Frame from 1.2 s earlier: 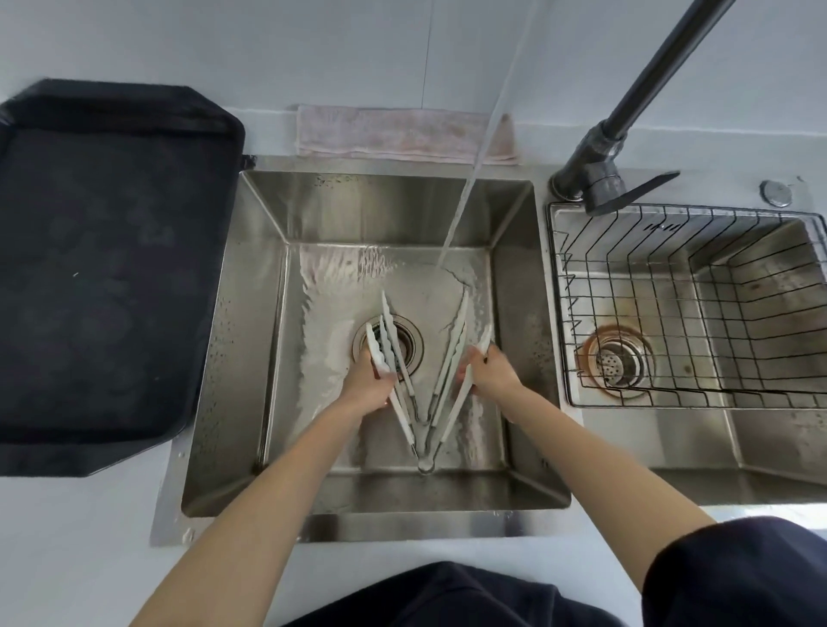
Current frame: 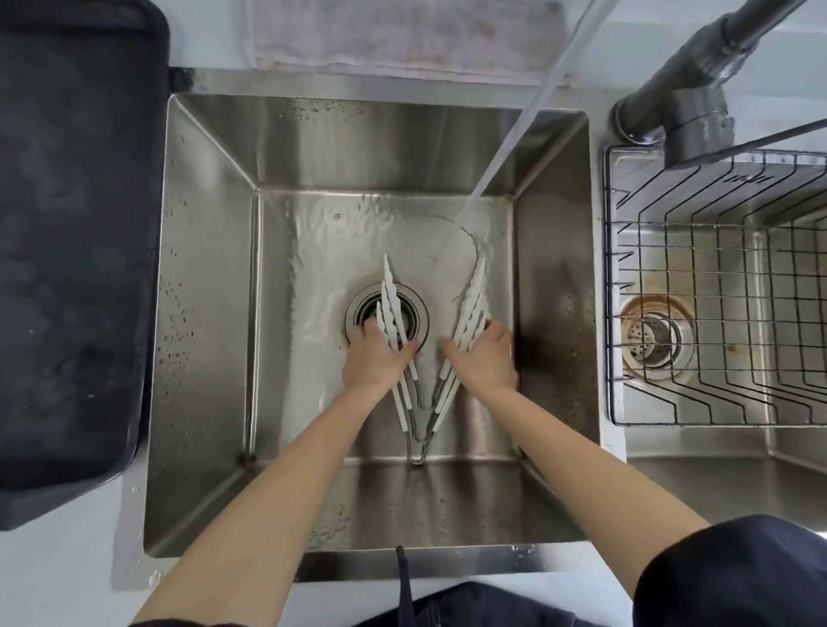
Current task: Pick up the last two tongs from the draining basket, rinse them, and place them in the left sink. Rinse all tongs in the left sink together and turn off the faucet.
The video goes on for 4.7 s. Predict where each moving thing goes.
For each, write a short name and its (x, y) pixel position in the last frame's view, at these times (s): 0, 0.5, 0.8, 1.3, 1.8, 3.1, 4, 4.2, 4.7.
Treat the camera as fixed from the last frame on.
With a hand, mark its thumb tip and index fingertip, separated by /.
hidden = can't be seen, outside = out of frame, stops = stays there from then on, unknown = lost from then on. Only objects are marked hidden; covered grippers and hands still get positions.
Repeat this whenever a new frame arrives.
bunch of white tongs: (428, 358) (430, 338) (437, 297) (449, 200) (432, 197) (541, 242) (480, 275) (480, 283) (469, 282)
left hand: (418, 340)/(381, 325) (416, 332)/(389, 316) (421, 298)/(409, 281) (417, 128)/(423, 149) (395, 144)/(383, 141) outside/(613, 70) (460, 204)/(455, 232) (461, 211)/(454, 232) (453, 229)/(446, 225)
right hand: (445, 336)/(487, 323) (448, 326)/(486, 309) (460, 288)/(487, 277) (492, 183)/(521, 162) (476, 129)/(497, 107) (581, 186)/(595, 199) (587, 143)/(553, 164) (735, 174)/(691, 178) (823, 119)/(816, 89)

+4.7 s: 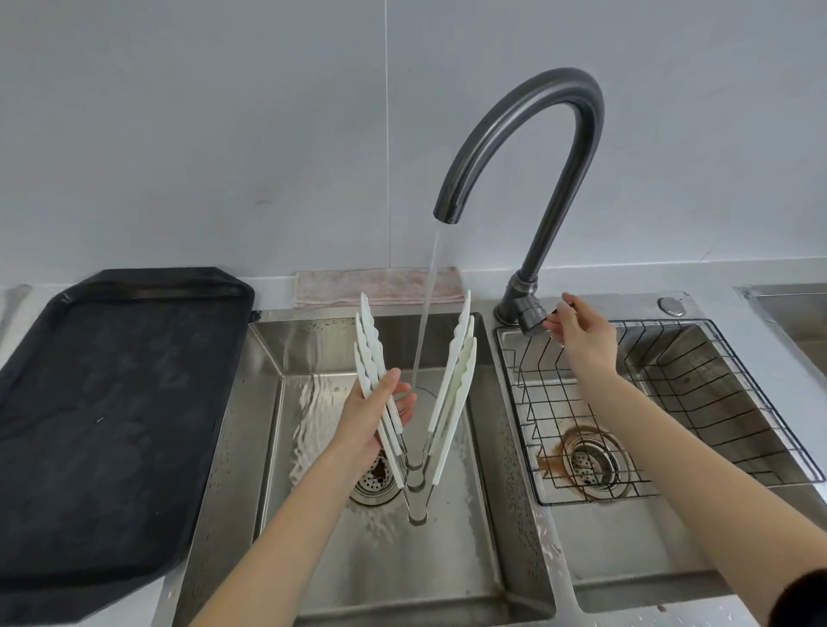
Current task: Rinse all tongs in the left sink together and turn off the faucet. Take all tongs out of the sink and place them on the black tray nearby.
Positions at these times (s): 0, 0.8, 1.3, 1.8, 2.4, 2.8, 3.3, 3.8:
bunch of white tongs: (415, 401) (406, 396) (418, 422) (409, 453) (322, 420) (224, 394) (179, 379) (180, 382)
left hand: (400, 370)/(399, 371) (386, 366)/(385, 369) (405, 410)/(400, 392) (392, 417)/(392, 422) (298, 392)/(296, 383) (197, 369)/(199, 362) (161, 363)/(161, 359) (158, 368)/(152, 366)
right hand: (561, 305)/(563, 294) (527, 311)/(556, 292) (429, 393)/(433, 390) (429, 414)/(434, 425) (340, 382)/(346, 398) (236, 362)/(265, 369) (209, 356)/(230, 353) (215, 359)/(237, 350)

